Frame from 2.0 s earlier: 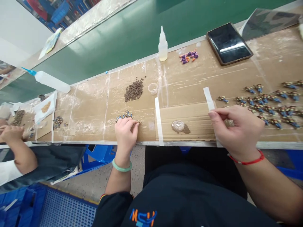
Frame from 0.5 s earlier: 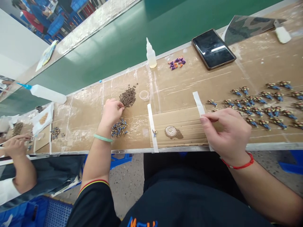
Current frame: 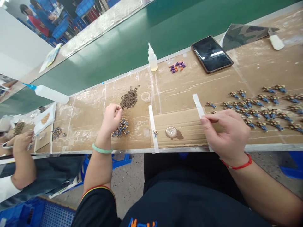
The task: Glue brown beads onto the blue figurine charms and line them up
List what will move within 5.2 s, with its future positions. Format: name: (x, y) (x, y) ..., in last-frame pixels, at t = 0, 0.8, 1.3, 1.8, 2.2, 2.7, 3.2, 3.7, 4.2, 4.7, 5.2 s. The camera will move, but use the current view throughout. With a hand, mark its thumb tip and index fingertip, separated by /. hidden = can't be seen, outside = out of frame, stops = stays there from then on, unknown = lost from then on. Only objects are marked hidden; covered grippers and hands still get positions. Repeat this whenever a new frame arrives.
small brown bead: hidden hidden hidden hidden hidden hidden hidden (136, 142) (129, 135) (130, 134) (130, 138)
left hand: (121, 110)/(121, 113) (158, 135)/(161, 137) (159, 136)/(159, 138) (161, 144)/(159, 146) (159, 149)/(159, 151) (156, 148)/(160, 145) (154, 144)/(156, 142) (133, 142)/(142, 144) (127, 136)/(133, 137) (127, 134)/(135, 139) (128, 140)/(135, 142)
right hand: (203, 119)/(201, 122) (160, 142)/(156, 150) (163, 139)/(162, 140) (159, 137)/(167, 141) (150, 148)/(166, 144) (155, 140)/(164, 145) (152, 139)/(158, 138) (150, 126)/(152, 127) (150, 93)/(153, 90) (149, 92)/(151, 93) (163, 104)/(166, 108)

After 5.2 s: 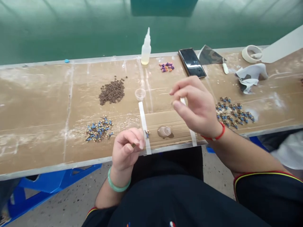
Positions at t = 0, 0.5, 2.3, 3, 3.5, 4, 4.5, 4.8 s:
small brown bead: (134, 145) (153, 155) (153, 166) (157, 152) (161, 153) (162, 153) (158, 154) (141, 152)
wooden toothpick: (171, 104) (175, 130) hidden (179, 131) (180, 156) (179, 158) (153, 105) (147, 91)
left hand: (133, 148)/(141, 149) (153, 157)/(158, 156) (157, 169)/(152, 170) (158, 154)/(157, 154) (162, 155)/(161, 154) (163, 156)/(163, 154) (158, 154)/(161, 154) (138, 153)/(144, 153)
right hand: (172, 102)/(174, 106) (179, 128)/(181, 131) unknown

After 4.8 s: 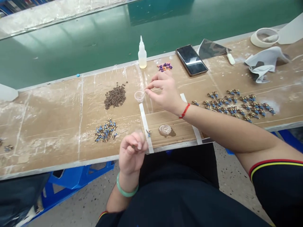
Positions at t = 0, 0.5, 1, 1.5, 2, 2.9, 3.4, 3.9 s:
blue and gold figurine charm: (149, 132) (144, 139) (139, 145) (134, 151) (140, 184) (155, 196) (157, 207) (157, 197)
small brown bead: (135, 148) (120, 147) (103, 170) (100, 178) (131, 188) (151, 195) (153, 202) (152, 198)
left hand: (132, 148)/(138, 148) (116, 150)/(123, 147) (100, 175)/(111, 169) (95, 182)/(106, 175) (127, 198)/(132, 187) (155, 200)/(154, 195) (157, 208)/(153, 201) (144, 225)/(154, 194)
right hand: (146, 89)/(146, 92) (149, 128)/(154, 131) (149, 132)/(149, 135) (130, 156)/(128, 156) (140, 197)/(146, 189) (160, 200)/(171, 198) (163, 215)/(176, 217) (164, 198)/(180, 200)

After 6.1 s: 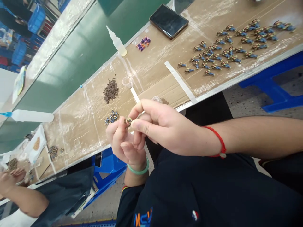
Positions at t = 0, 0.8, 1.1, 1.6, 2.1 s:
blue and gold figurine charm: (129, 122) (135, 127) (134, 127) (135, 127) (136, 132)
small brown bead: (126, 123) (132, 126) (132, 127) (133, 127) (133, 132)
left hand: (122, 144)/(123, 119) (130, 131)/(134, 123) (130, 136)/(134, 125) (132, 133)/(135, 125) (130, 138)/(140, 131)
right hand: (128, 123)/(133, 124) (131, 133)/(145, 141) (131, 135)/(143, 142) (133, 133)/(148, 144) (134, 138)/(158, 159)

